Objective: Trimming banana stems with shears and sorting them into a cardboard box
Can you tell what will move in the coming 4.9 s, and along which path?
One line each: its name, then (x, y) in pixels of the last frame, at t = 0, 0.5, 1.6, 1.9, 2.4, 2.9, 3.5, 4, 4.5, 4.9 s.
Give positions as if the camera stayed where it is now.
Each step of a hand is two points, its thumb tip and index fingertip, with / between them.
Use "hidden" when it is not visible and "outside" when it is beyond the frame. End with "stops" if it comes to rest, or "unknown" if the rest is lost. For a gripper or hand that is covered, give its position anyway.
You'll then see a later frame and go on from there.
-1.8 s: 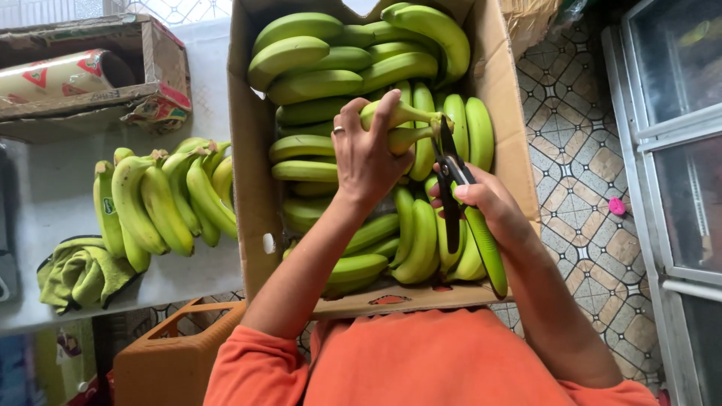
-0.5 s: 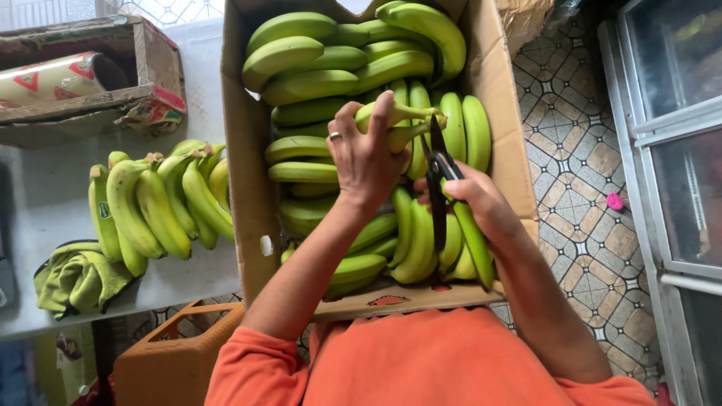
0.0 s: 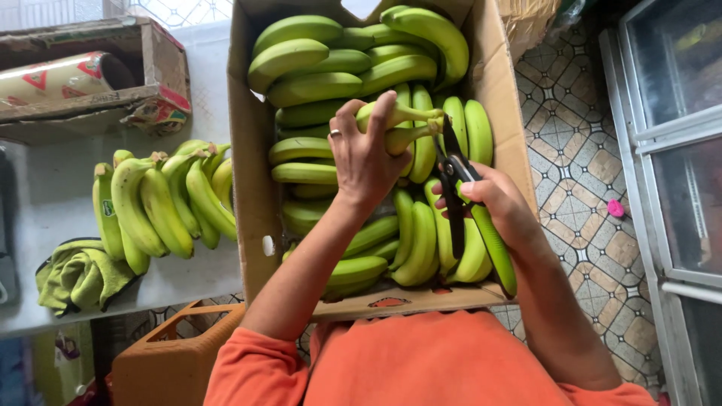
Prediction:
black and green pruning shears: (463, 192) (459, 191) (443, 187) (436, 180) (442, 174) (449, 173) (462, 156) (433, 162) (457, 181) (457, 181)
pair of green bananas with sticker: (399, 125) (409, 133) (393, 129) (392, 129) (400, 136) (402, 138) (400, 170) (348, 183) (375, 223) (399, 205)
left hand: (401, 144)/(391, 94) (405, 157)/(404, 106) (411, 149)/(379, 97) (421, 153)/(378, 99) (424, 165)/(384, 115) (422, 167)/(381, 118) (401, 165)/(358, 96) (332, 137)/(382, 90) (383, 184)/(418, 111) (398, 145)/(404, 125)
right hand: (465, 187)/(441, 169) (456, 185)/(441, 166) (420, 203)/(453, 150) (413, 195)/(451, 146) (423, 183)/(458, 141) (430, 183)/(457, 144) (431, 166)/(466, 131) (412, 176)/(450, 128) (418, 164)/(423, 135) (416, 174)/(416, 150)

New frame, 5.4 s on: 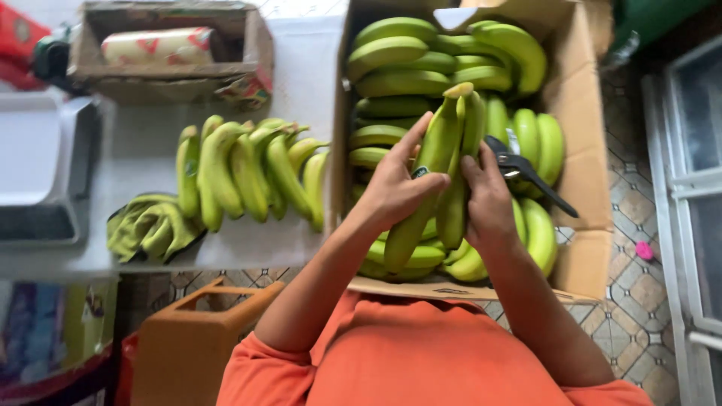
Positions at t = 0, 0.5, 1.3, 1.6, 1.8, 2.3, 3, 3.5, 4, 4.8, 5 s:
pair of green bananas with sticker: (440, 178) (310, 198) (137, 160) (150, 141) (159, 137) (153, 126) (129, 123) (127, 138) stops
pair of yellow-green bananas with sticker: (187, 171) (187, 171) (187, 171) (187, 171) (187, 171) (187, 171) (187, 171) (187, 171) (188, 156) (182, 124) (177, 127)
crumpled green cloth: (152, 228) (152, 228) (152, 228) (152, 228) (152, 228) (152, 228) (152, 228) (142, 239) stops
left hand: (442, 178)/(429, 114) (319, 204)/(295, 169) (151, 171)/(112, 149) (165, 150)/(140, 128) (175, 147)/(151, 124) (179, 134)/(128, 123) (152, 143)/(119, 135) (174, 235)/(168, 211) (200, 170)/(188, 162) (190, 135)/(177, 125) (169, 145)/(168, 140)
right hand: (461, 155)/(464, 133) (329, 188)/(330, 160) (277, 191)/(280, 163) (295, 180)/(299, 156) (295, 181)/(297, 158) (293, 179)/(291, 163) (291, 183)/(286, 170) (277, 190)/(273, 179) (285, 192)/(279, 181) stops

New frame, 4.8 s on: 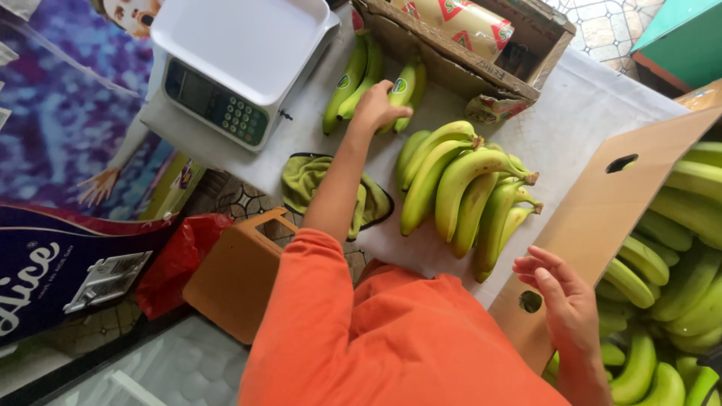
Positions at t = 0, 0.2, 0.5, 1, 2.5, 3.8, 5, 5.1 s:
small bunch of curved green bananas: (466, 195) (466, 195) (466, 195) (476, 179) (444, 178) (414, 113) (374, 91) (375, 91)
left hand: (405, 107)/(393, 86) (375, 102)/(376, 96) (424, 120)/(407, 108) (484, 222)/(472, 152) (450, 193)/(437, 139) (434, 139)/(403, 68) (353, 67)/(339, 64) (357, 67)/(340, 58)
right hand: (541, 270)/(531, 251) (538, 270)/(527, 250) (538, 270)/(525, 251) (532, 278)/(524, 253) (530, 250)/(525, 225) (447, 71)/(447, 67) (394, 102)/(396, 96) (399, 104)/(397, 98)

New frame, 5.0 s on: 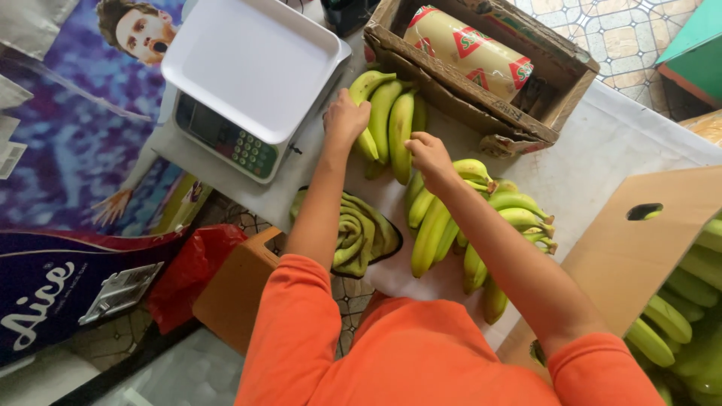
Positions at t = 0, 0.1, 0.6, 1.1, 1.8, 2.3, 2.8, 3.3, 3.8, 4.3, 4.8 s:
black and green pruning shears: outside outside outside outside outside outside outside outside outside (696, 364) (716, 374)
bunch of light green bananas: (435, 223) (435, 223) (435, 223) (451, 211) (447, 203) (456, 199) (461, 193) (454, 203) stops
left hand: (364, 103)/(349, 97) (368, 101)/(351, 90) (398, 130)/(379, 106) (449, 237)/(414, 189) (451, 226)/(410, 184) (456, 225)/(422, 174) (467, 221)/(436, 176) (467, 287)/(449, 280) outside outside outside
right hand: (405, 140)/(407, 132) (410, 145)/(409, 137) (510, 156)/(509, 173) (555, 197)/(585, 213) (542, 229)/(536, 254) (541, 226)/(532, 252) (536, 218)/(525, 236) (520, 287)/(513, 270) outside outside outside

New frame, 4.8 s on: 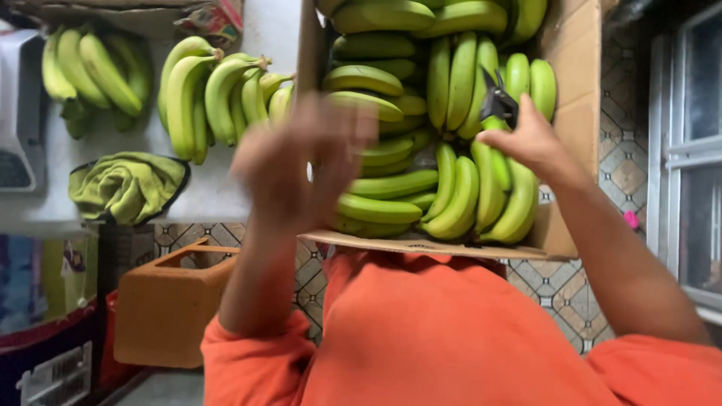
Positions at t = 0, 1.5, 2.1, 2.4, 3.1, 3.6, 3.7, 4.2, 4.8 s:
black and green pruning shears: (499, 116) (552, 113) (558, 114) (554, 113) (547, 114) (568, 104) (568, 105) (603, 101) (591, 101)
small bunch of green bananas: (453, 194) (462, 185) (469, 189) (466, 190) (472, 182) stops
large bunch of yellow-green bananas: (505, 197) (505, 197) (505, 197) (505, 197) (504, 182) (513, 183) (513, 183) (537, 206) (463, 168)
left hand: (334, 149)/(340, 147) (471, 218)/(444, 157) (471, 174)/(438, 141) (471, 178)/(437, 150) (501, 219)/(541, 221) (505, 217)/(513, 208) (503, 214)/(509, 206) (523, 207)/(535, 198) (484, 99)/(483, 96)
right hand: (481, 137)/(523, 96) (575, 117)/(554, 103) (573, 120)/(564, 96) (566, 120)/(560, 102) (564, 117)/(561, 96) (602, 119)/(569, 99) (601, 120)/(571, 98) (660, 116)/(607, 89) (639, 116)/(592, 89)

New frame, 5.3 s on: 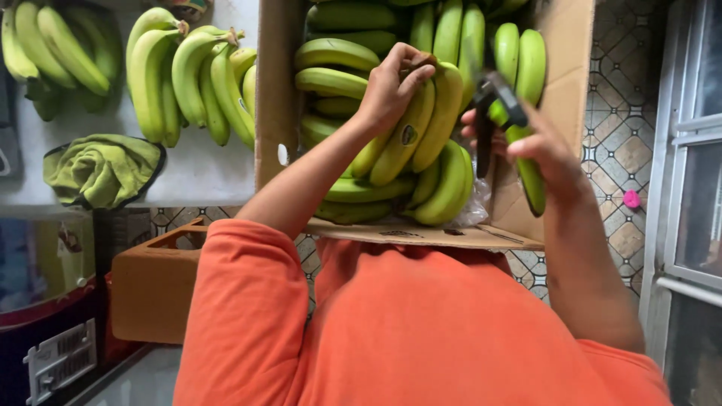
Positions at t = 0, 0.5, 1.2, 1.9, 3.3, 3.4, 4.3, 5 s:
black and green pruning shears: (500, 122) (487, 119) (482, 125) (476, 148) (479, 156) (479, 155) (493, 156) (499, 168)
large bunch of yellow-green bananas: (415, 124) (423, 125) (408, 123) (393, 104) (389, 108) (389, 108) (388, 107) (390, 113)
left hand: (432, 71)/(424, 64) (445, 137)/(403, 56) (424, 137)/(423, 77) (399, 122)/(411, 66) (438, 103)/(416, 88) (423, 98)/(417, 89) (417, 94)/(422, 92) (422, 98)/(429, 102)
right hand: (510, 151)/(482, 97) (496, 146)/(467, 104) (491, 146)/(463, 118) (488, 171)/(453, 143) (487, 176)/(462, 163) (490, 176)/(460, 158) (488, 169)/(468, 165) (493, 176)/(479, 177)

